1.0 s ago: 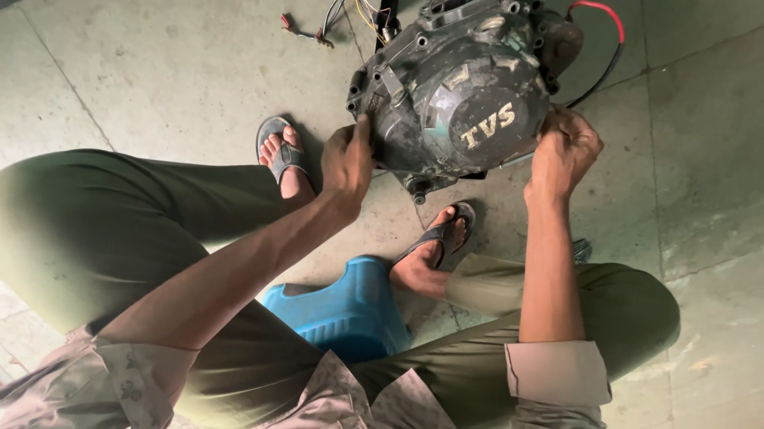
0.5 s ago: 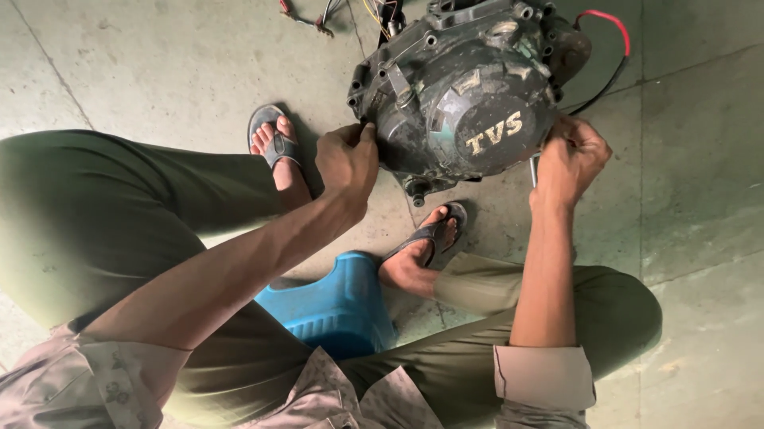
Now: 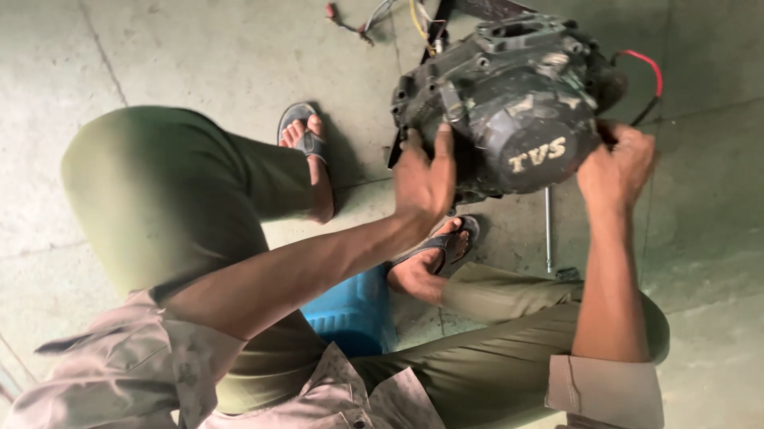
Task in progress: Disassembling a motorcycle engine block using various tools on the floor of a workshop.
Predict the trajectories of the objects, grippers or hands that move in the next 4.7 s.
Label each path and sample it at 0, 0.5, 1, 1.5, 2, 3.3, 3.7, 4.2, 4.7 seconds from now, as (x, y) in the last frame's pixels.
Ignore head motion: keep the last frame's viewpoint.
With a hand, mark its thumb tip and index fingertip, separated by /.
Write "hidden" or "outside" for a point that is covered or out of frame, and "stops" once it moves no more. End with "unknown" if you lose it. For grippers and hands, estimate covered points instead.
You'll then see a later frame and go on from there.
black TVS engine block: (501, 110) (488, 109) (476, 113) (476, 100) (471, 122) (463, 138) (471, 134) (479, 134) (480, 110)
left hand: (442, 126)/(409, 129) (441, 119)/(423, 146) (426, 115)/(421, 142) (453, 170)/(427, 170) (432, 162)/(439, 195) (417, 158)/(432, 205) (413, 150)/(422, 192) (425, 150)/(428, 193) (412, 154)/(424, 193)
right hand: (591, 128)/(591, 120) (591, 117)/(583, 78) (563, 112)/(563, 85) (530, 56)/(547, 55) (525, 84)/(560, 91) (508, 96)/(534, 104) (524, 86)/(554, 90) (519, 79)/(553, 90) (523, 89)/(544, 91)

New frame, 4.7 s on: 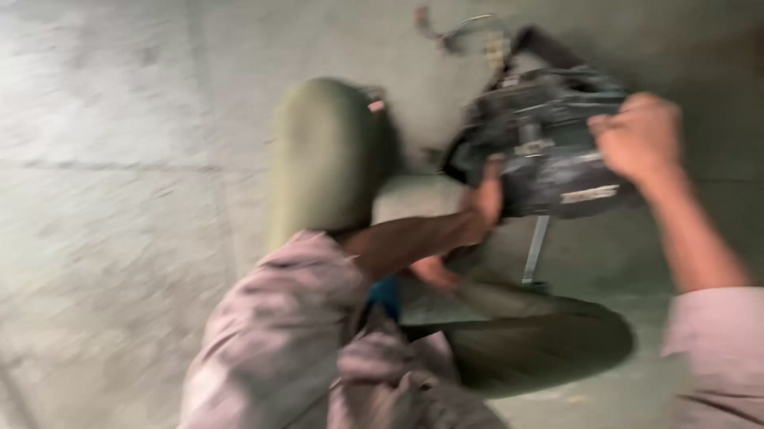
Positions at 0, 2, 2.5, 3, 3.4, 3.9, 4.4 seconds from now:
black TVS engine block: (549, 143) (537, 164) (541, 162) (542, 163) (545, 163) (543, 156) (536, 160)
left hand: (487, 163)/(469, 198) (503, 132)/(483, 142) (475, 123)/(488, 142) (479, 128)/(500, 145) (492, 135)/(500, 153) (490, 141)/(464, 156) (484, 141)/(458, 156)
right hand: (589, 137)/(601, 143) (643, 144)/(641, 155) (619, 178)/(624, 147) (630, 171)/(622, 147) (633, 172)/(627, 154) (624, 183)/(623, 174) (618, 173)/(616, 168)

